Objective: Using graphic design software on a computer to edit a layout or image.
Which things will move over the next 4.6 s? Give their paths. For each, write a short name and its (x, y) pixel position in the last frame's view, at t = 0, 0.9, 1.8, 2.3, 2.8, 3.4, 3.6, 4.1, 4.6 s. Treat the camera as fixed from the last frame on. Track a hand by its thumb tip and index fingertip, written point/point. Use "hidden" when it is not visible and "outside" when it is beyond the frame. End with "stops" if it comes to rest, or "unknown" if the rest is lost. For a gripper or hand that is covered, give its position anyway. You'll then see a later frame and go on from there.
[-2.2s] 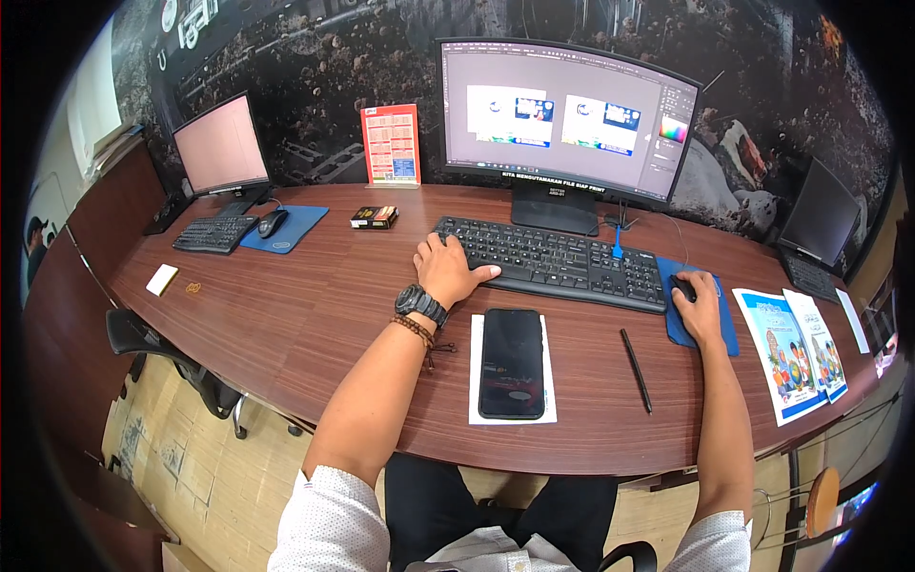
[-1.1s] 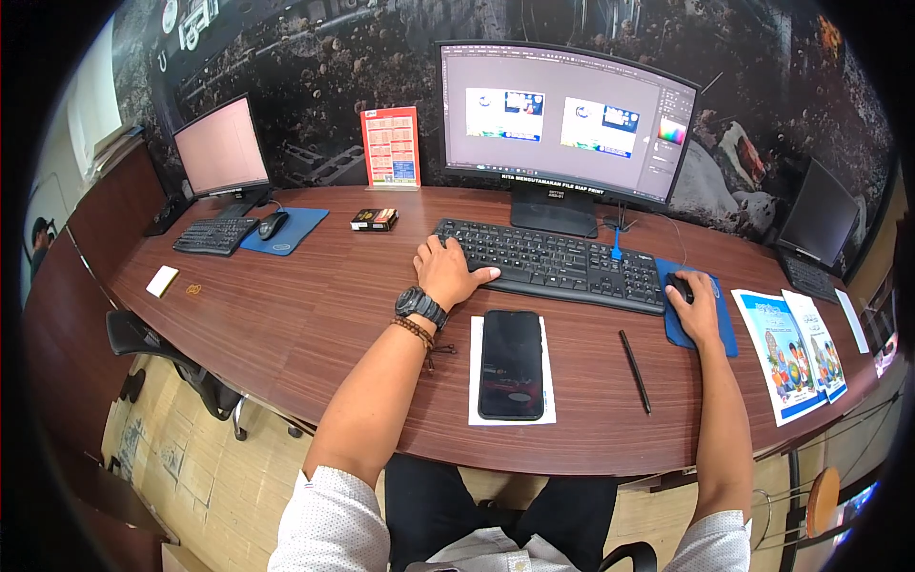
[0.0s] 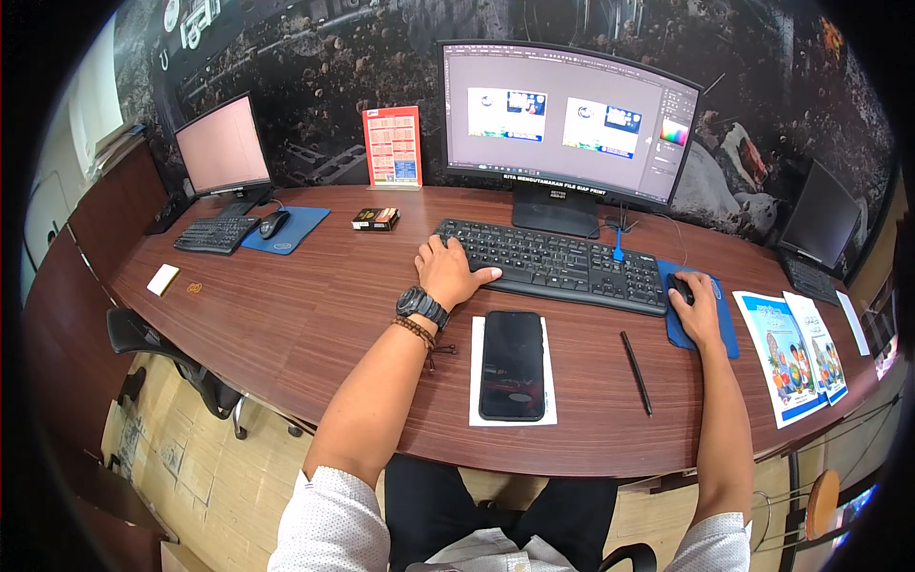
right hand: (674, 294)/(680, 276) (674, 295)/(679, 276) (678, 298)/(682, 279) (679, 298)/(683, 280) (678, 297)/(682, 281) (673, 295)/(669, 293) (678, 292)/(677, 281) stops

